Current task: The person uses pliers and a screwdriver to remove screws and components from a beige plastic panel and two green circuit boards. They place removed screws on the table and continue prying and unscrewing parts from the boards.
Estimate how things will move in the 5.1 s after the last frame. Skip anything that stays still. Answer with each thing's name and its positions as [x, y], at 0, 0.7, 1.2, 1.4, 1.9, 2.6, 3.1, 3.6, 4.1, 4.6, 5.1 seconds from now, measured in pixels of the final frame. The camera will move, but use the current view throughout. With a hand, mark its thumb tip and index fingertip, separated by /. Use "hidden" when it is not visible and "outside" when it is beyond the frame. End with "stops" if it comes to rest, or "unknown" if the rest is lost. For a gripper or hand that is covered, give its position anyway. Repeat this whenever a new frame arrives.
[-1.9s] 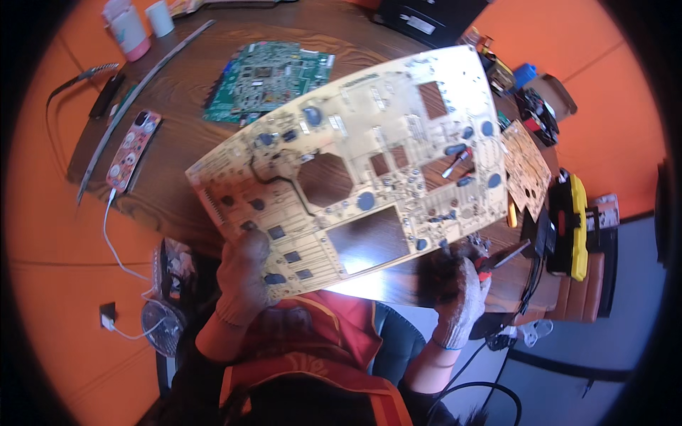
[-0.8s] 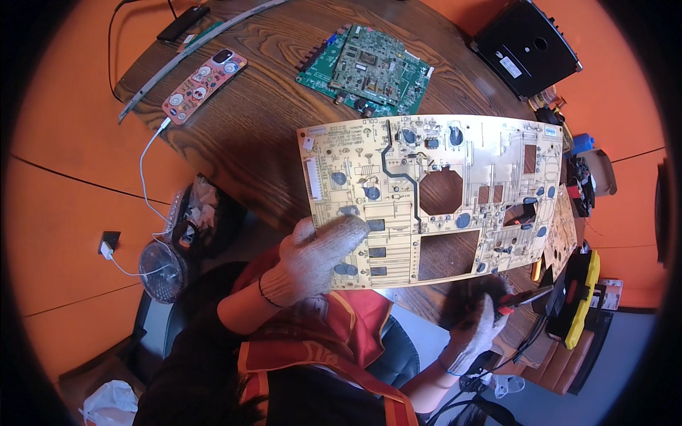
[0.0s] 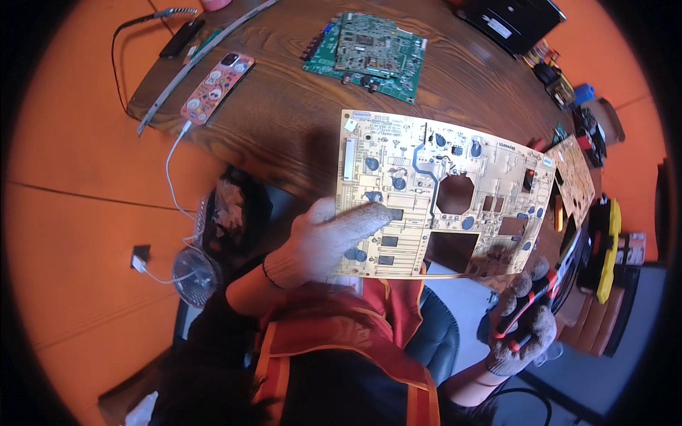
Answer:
large beige circuit board with cutouts: [462, 209] [448, 253] [452, 271] [451, 275] [452, 268] [450, 283] [449, 285] [416, 218] [407, 226] [401, 227] [402, 228]
red-handled needle-nose pliers: [552, 282] [522, 256] [507, 251] [503, 258] [524, 272] [510, 259] [524, 243] [537, 219] [484, 218] [477, 231] [495, 223]
left hand: [376, 220]/[388, 207] [358, 261]/[358, 250] [362, 300]/[384, 265] [365, 302]/[382, 280] [374, 284]/[372, 273] [364, 300]/[371, 278] [379, 251]/[391, 239] [407, 152]/[401, 150] [413, 154]/[390, 121] [402, 145]/[388, 123] [400, 147]/[397, 120]
right hand: [539, 316]/[542, 265] [529, 272]/[553, 239] [526, 268]/[542, 236] [514, 269]/[532, 243] [507, 293]/[529, 261] [530, 262]/[543, 238] [537, 241]/[553, 227] [539, 226]/[548, 205] [500, 214]/[500, 195] [492, 230]/[491, 213] [491, 247]/[490, 228]

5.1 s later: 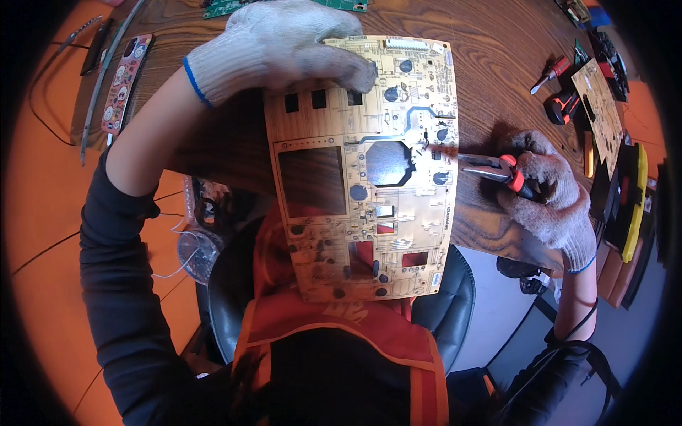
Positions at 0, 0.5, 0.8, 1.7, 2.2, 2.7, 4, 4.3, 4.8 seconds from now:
large beige circuit board with cutouts: [373, 185] [373, 186] [374, 185] [361, 195] [346, 198] [355, 196] [345, 213] stops
red-handled needle-nose pliers: [507, 171] [506, 160] [505, 174] [484, 205] [461, 231] [480, 230] [473, 261] stops
left hand: [350, 74]/[342, 38] [355, 65]/[332, 62] [375, 68]/[351, 64] [389, 58]/[363, 66] [365, 50]/[337, 63] [325, 62]/[342, 54] [334, 69]/[324, 59] [338, 79]/[338, 62] [165, 148]/[190, 128]
right hand: [503, 206]/[501, 178] [526, 180]/[524, 158] [532, 195]/[531, 175] [509, 245]/[522, 218] [466, 282]/[483, 274] [509, 306]/[475, 299] [419, 286]/[421, 274] [411, 282]/[411, 285] [415, 285]/[416, 283]

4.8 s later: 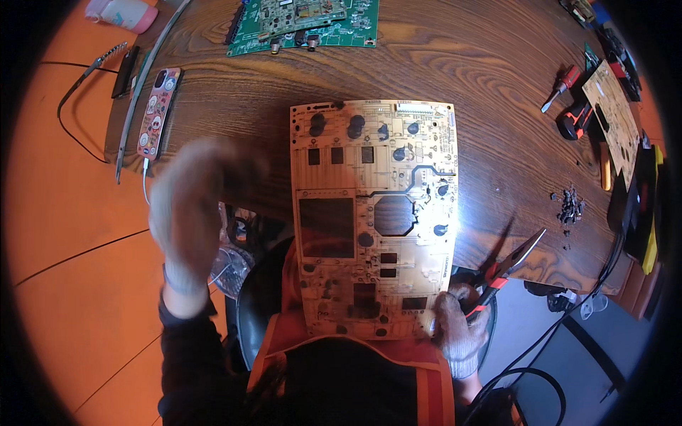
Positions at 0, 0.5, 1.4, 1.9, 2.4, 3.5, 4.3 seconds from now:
large beige circuit board with cutouts: [378, 233] [387, 228] [392, 226] [394, 229] [385, 227] [390, 226] [393, 226]
red-handled needle-nose pliers: [497, 276] [503, 271] [507, 272] [509, 274] [503, 273] [499, 290] [520, 211]
left hand: [216, 171]/[239, 154] [318, 259]/[321, 240] [314, 233]/[327, 234] [314, 238]/[332, 241] [312, 235]/[331, 236] [314, 215]/[326, 219] [318, 209]/[342, 228]
right hand: [442, 299]/[443, 298] [451, 295]/[454, 288] [453, 294]/[456, 285] [453, 292]/[455, 288] [447, 292]/[449, 290] [463, 327]/[477, 299] [548, 255]/[549, 227]

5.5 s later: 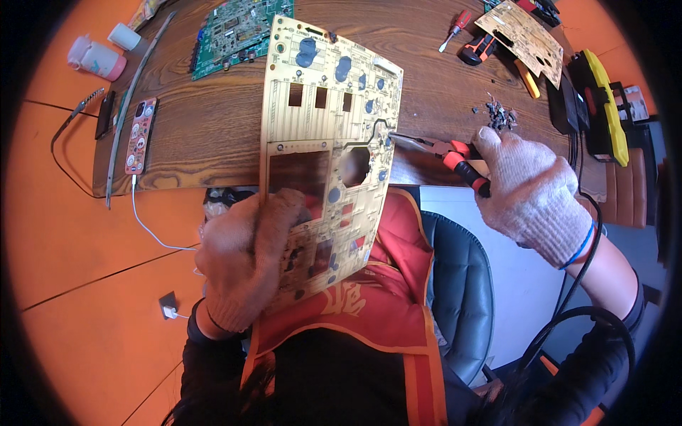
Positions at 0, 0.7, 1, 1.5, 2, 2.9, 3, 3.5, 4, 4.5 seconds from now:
large beige circuit board with cutouts: [341, 185] [347, 196] [349, 190] [344, 190] [347, 189] [339, 185] [340, 185] [351, 181] [357, 182] [378, 188]
red-handled needle-nose pliers: [450, 152] [416, 215] [418, 210] [472, 196] [445, 190] [486, 171] [486, 163] [490, 193] [455, 214] [446, 201]
left hand: [280, 195]/[291, 215] [278, 186]/[298, 208] [282, 179]/[299, 201] [275, 168]/[288, 190] [283, 169]/[298, 199] [271, 166]/[285, 187] [270, 166]/[285, 188] [284, 167]/[295, 189] [289, 166]/[304, 195] [313, 192]/[328, 218]
right hand: [488, 189]/[492, 156] [449, 249]/[411, 252] [433, 260]/[391, 249] [464, 221]/[484, 185] [457, 212]/[469, 173] [489, 215]/[459, 199] [495, 207]/[468, 189] [470, 251]/[474, 225] [446, 244]/[456, 199] [450, 232]/[459, 191]

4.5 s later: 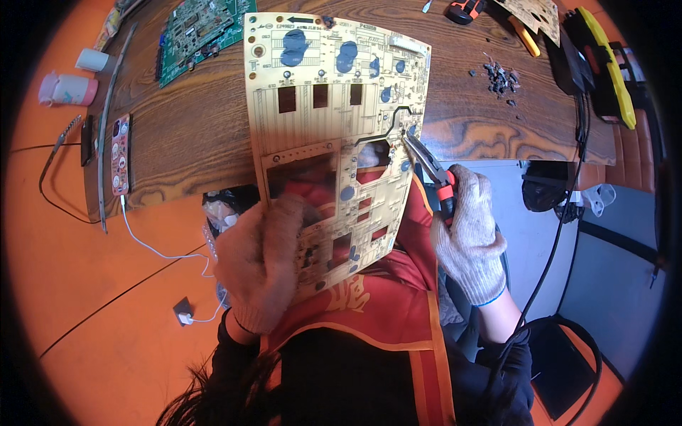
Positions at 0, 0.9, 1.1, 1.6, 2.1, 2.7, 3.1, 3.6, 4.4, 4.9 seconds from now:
large beige circuit board with cutouts: [356, 181] [378, 196] [370, 190] [333, 169] [338, 167] [338, 169] [340, 166] [340, 157] [346, 153] [343, 160]
red-handled needle-nose pliers: [442, 181] [458, 188] [455, 200] [499, 162] [452, 108] [442, 105] [449, 112] [444, 110] [456, 98] [443, 102]
left hand: [280, 199]/[305, 221] [338, 247]/[335, 236] [314, 232]/[315, 227] [266, 167]/[287, 188] [271, 151]/[268, 167] [264, 171]/[271, 150] [272, 158]/[264, 147] [279, 134]/[261, 161] [281, 141]/[263, 158] [271, 158]/[269, 144]
right hand: [450, 214]/[455, 169] [467, 230]/[473, 201] [457, 258]/[448, 238] [479, 206]/[472, 153] [470, 96]/[446, 76] [462, 94]/[433, 75] [467, 97]/[444, 77] [480, 97]/[460, 72] [480, 94]/[467, 73] [467, 88]/[444, 67]

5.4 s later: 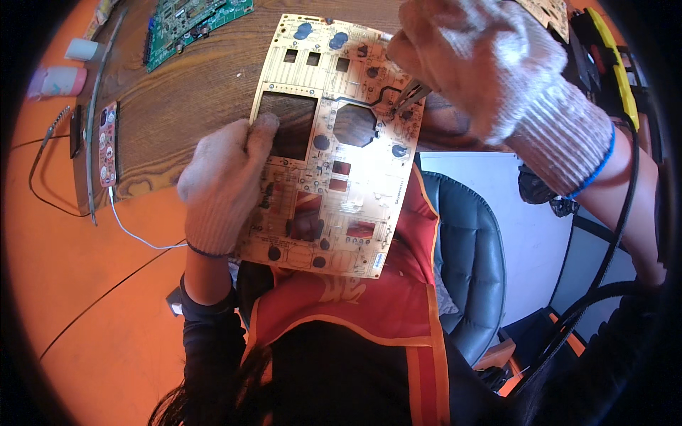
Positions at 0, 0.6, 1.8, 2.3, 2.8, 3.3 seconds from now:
large beige circuit board with cutouts: [336, 142] [344, 137] [340, 141] [338, 143] [338, 163] [337, 179]
red-handled needle-nose pliers: [422, 85] [457, 109] [471, 144] [451, 116] [448, 162] [421, 216]
left hand: [263, 125]/[252, 144] [257, 145]/[269, 114] [276, 125]/[254, 142] [270, 125]/[247, 144] [273, 135]/[251, 138] [274, 142]/[253, 155]
right hand: [415, 57]/[427, 47] [486, 122]/[484, 112] [474, 159]/[476, 123] [467, 118]/[469, 98] [460, 186]/[461, 168] [414, 250]/[404, 245]

